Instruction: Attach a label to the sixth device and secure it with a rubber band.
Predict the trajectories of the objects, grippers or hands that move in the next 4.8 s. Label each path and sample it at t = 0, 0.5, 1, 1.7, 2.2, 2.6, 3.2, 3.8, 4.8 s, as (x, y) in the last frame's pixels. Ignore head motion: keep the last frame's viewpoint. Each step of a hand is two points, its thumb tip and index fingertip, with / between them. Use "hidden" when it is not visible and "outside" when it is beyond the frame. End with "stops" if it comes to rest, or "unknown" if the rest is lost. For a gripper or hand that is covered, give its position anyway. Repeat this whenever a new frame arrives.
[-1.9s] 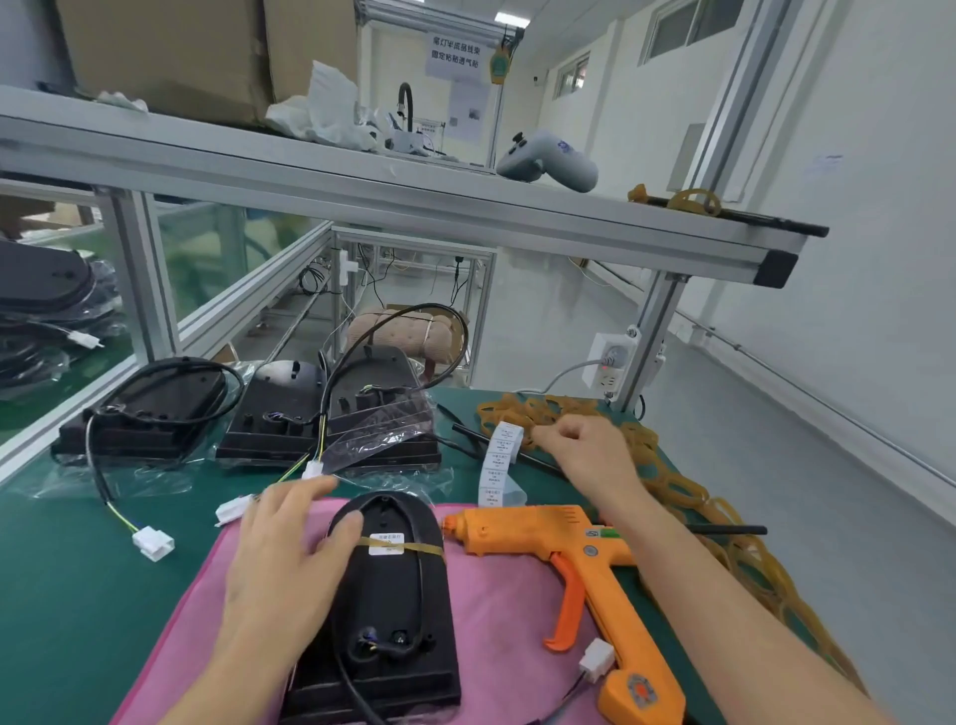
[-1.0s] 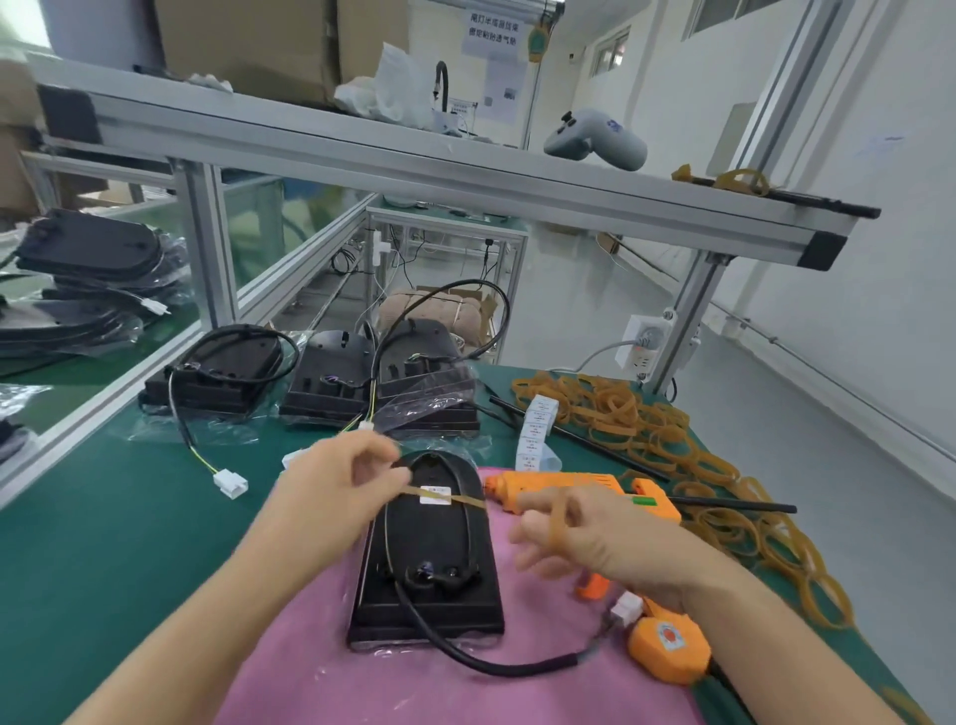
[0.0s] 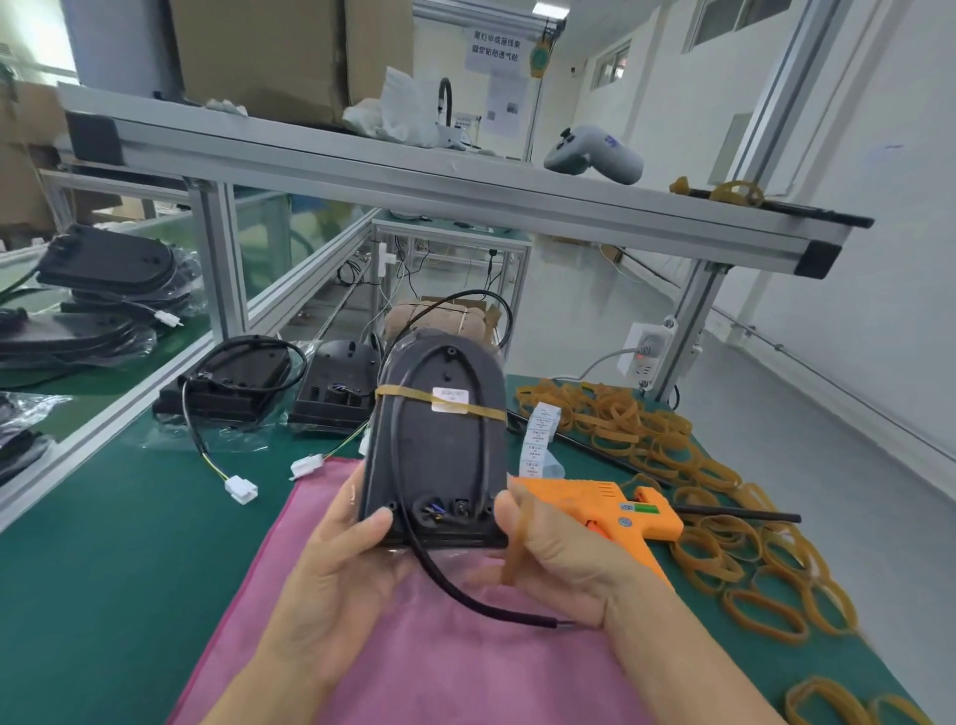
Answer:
black device with cable and label: (438, 445) (443, 441) (358, 462) (419, 481) (427, 485) (433, 499) (459, 457) (495, 491) (475, 517)
tan rubber band: (517, 541) (500, 523) (522, 563) (518, 482) (519, 484) (502, 543) (485, 496) (449, 536) (455, 505)
left hand: (395, 517)/(410, 454) (413, 504)/(409, 448) (378, 507)/(393, 486) (415, 535)/(415, 500) (402, 555)/(427, 498) (408, 557)/(428, 513) (482, 545)/(465, 532) (349, 570)/(384, 499) (351, 541)/(392, 528)
right hand: (461, 496)/(452, 496) (457, 501)/(441, 505) (469, 534)/(476, 573) (482, 473)/(508, 501) (463, 497)/(490, 484) (457, 524)/(431, 524) (449, 484)/(452, 506) (489, 520)/(481, 520) (507, 540)/(486, 532)

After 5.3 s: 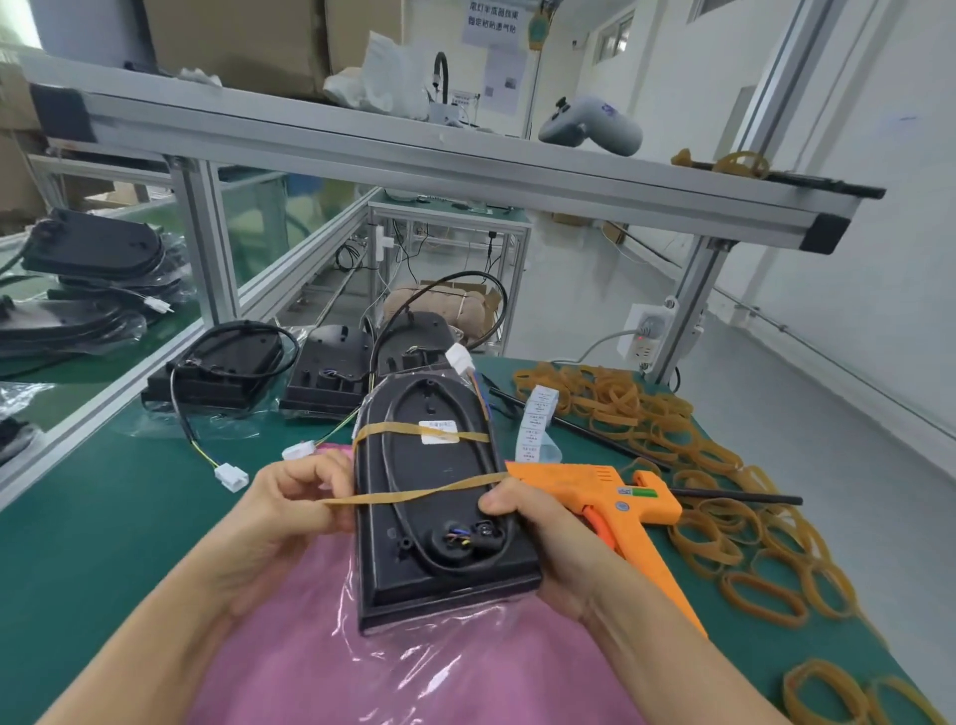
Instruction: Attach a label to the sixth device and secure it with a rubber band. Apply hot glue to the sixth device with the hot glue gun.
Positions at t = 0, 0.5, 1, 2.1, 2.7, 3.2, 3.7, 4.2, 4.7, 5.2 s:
black device with cable and label: (438, 501) (425, 511) (365, 505) (439, 542) (432, 528) (409, 510) stops
tan rubber band: (421, 492) (429, 509) (375, 479) (452, 523) (447, 517) (384, 497) (397, 497) stops
orange hot glue gun: (609, 505) (609, 505) (609, 505) (606, 505) (593, 410) (542, 444) (547, 474) (551, 459) (542, 461) (531, 463)
left hand: (357, 563)/(336, 520) (420, 510)/(424, 488) (356, 488)/(374, 483) (428, 504)/(410, 490) (424, 505)/(416, 479) (385, 513)/(392, 461) stops
right hand: (474, 518)/(457, 512) (440, 523)/(430, 522) (551, 486)/(554, 523) (598, 541)/(620, 538) (594, 466)/(570, 446) (563, 442)/(544, 446) (575, 472)/(562, 468) stops

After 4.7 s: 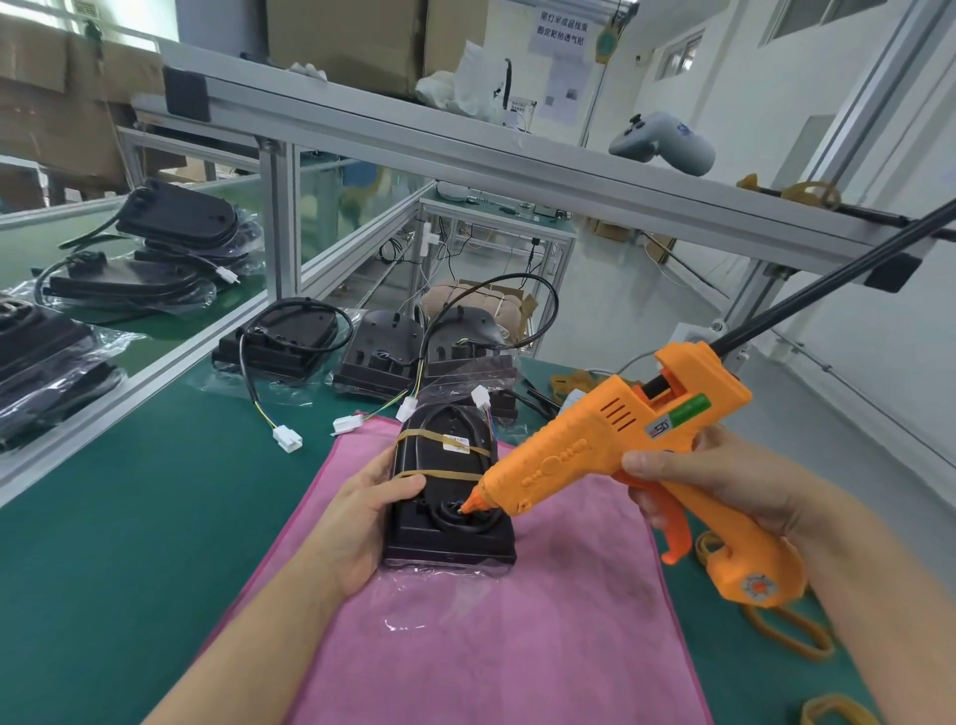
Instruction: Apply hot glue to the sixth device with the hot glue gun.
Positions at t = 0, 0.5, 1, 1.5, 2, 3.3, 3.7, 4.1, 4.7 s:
right hand: (625, 462)/(615, 458) (621, 466)/(612, 460) (608, 455)/(597, 450) (607, 451)/(598, 447) (616, 457)/(609, 456) (611, 460)/(600, 459) (612, 461)/(601, 461) (624, 466)/(608, 462) (621, 458)/(599, 453)

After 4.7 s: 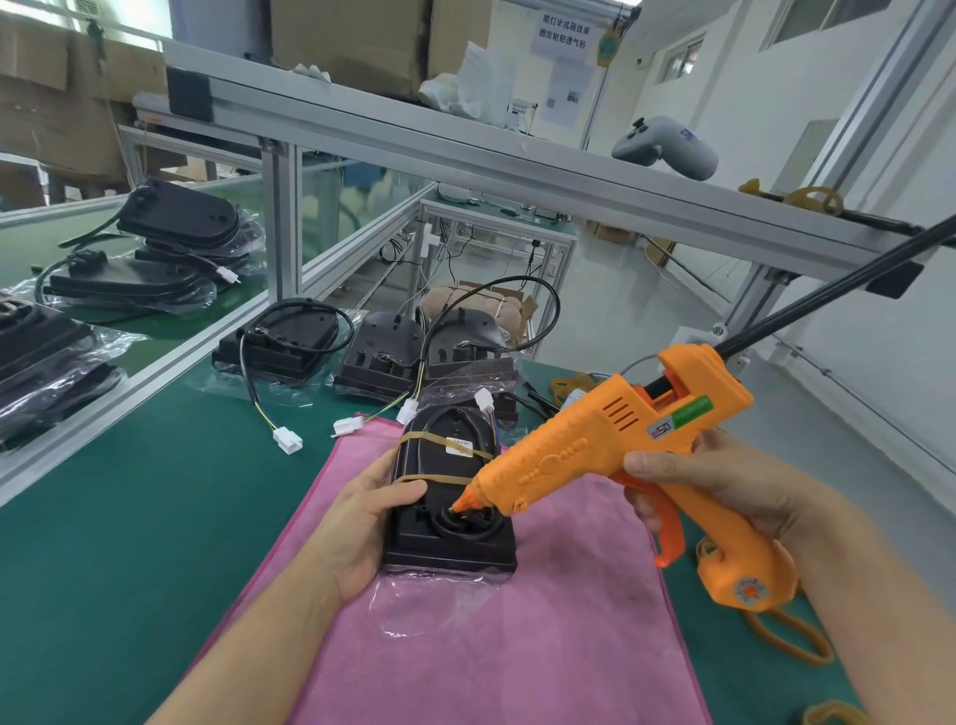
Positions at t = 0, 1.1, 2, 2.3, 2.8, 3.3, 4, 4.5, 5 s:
black device with cable and label: (450, 492) (446, 491) (449, 491) (449, 491) (449, 492) (448, 492) (448, 493) (438, 471) (452, 480)
tan rubber band: (444, 478) (443, 480) (442, 479) (443, 479) (445, 480) (442, 480) (444, 480) (435, 458) (450, 477)
orange hot glue gun: (632, 437) (627, 435) (622, 436) (624, 438) (630, 443) (622, 439) (637, 449) (662, 467) (632, 524)
left hand: (431, 497)/(443, 448) (429, 496)/(441, 447) (430, 497)/(443, 448) (431, 496)/(442, 449) (430, 496)/(442, 448) (430, 497)/(442, 447) (431, 497)/(441, 447) (398, 485)/(422, 441) (413, 502)/(428, 439)
right hand: (624, 464)/(601, 458) (617, 463)/(610, 463) (613, 462)/(600, 460) (607, 470)/(599, 465) (624, 473)/(606, 464) (608, 465)/(602, 463) (628, 466)/(611, 464) (643, 463)/(622, 498) (613, 510)/(612, 578)

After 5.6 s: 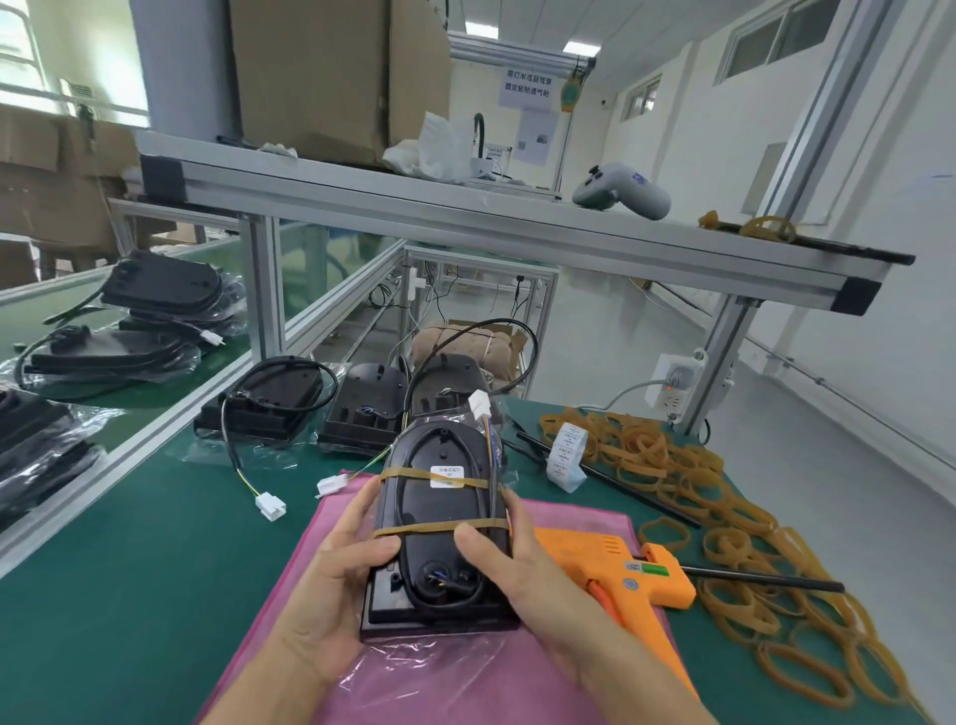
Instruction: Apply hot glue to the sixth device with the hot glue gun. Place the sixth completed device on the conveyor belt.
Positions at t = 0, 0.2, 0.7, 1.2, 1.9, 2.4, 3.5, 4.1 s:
black device with cable and label: (439, 531) (395, 507) (173, 472) outside outside outside hidden hidden
tan rubber band: (439, 526) (401, 500) (210, 460) outside outside hidden hidden hidden
black device with long cable: (448, 386) (448, 386) (448, 386) (448, 386) (448, 386) (448, 386) (462, 391) (472, 532)
left hand: (401, 558)/(407, 480) (364, 534)/(365, 463) (165, 478)/(168, 440) outside outside (34, 346)/outside (430, 449)/(422, 461) (462, 512)/(467, 491)
right hand: (448, 524)/(482, 477) (411, 502)/(446, 453) (250, 450)/(276, 415) outside/(33, 348) outside (304, 382)/(308, 335) (483, 377)/(494, 393) (510, 519)/(489, 546)

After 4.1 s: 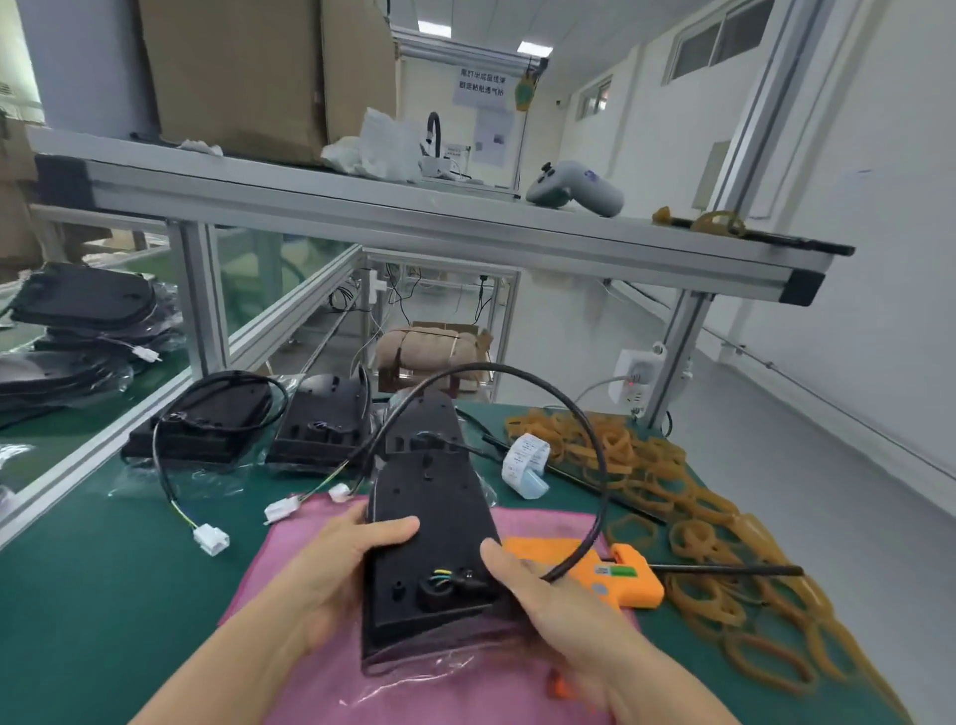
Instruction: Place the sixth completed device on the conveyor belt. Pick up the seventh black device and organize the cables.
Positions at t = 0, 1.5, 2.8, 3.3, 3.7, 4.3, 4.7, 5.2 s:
black device with long cable: (433, 556) (406, 630) (406, 624) (401, 624) (383, 641) (403, 652) (395, 647) (404, 627)
left hand: (422, 536)/(428, 510) (451, 664)/(377, 525) (192, 523)/(200, 512) (181, 526)/(186, 546) outside outside/(411, 580) (393, 524)/(386, 546) (376, 527)/(390, 527)
right hand: (472, 541)/(452, 569) (431, 614)/(447, 603) (438, 546)/(415, 497) (436, 549)/(415, 502) (403, 543)/(413, 521) (403, 581)/(398, 588) (369, 616)/(339, 597) (411, 615)/(410, 615)

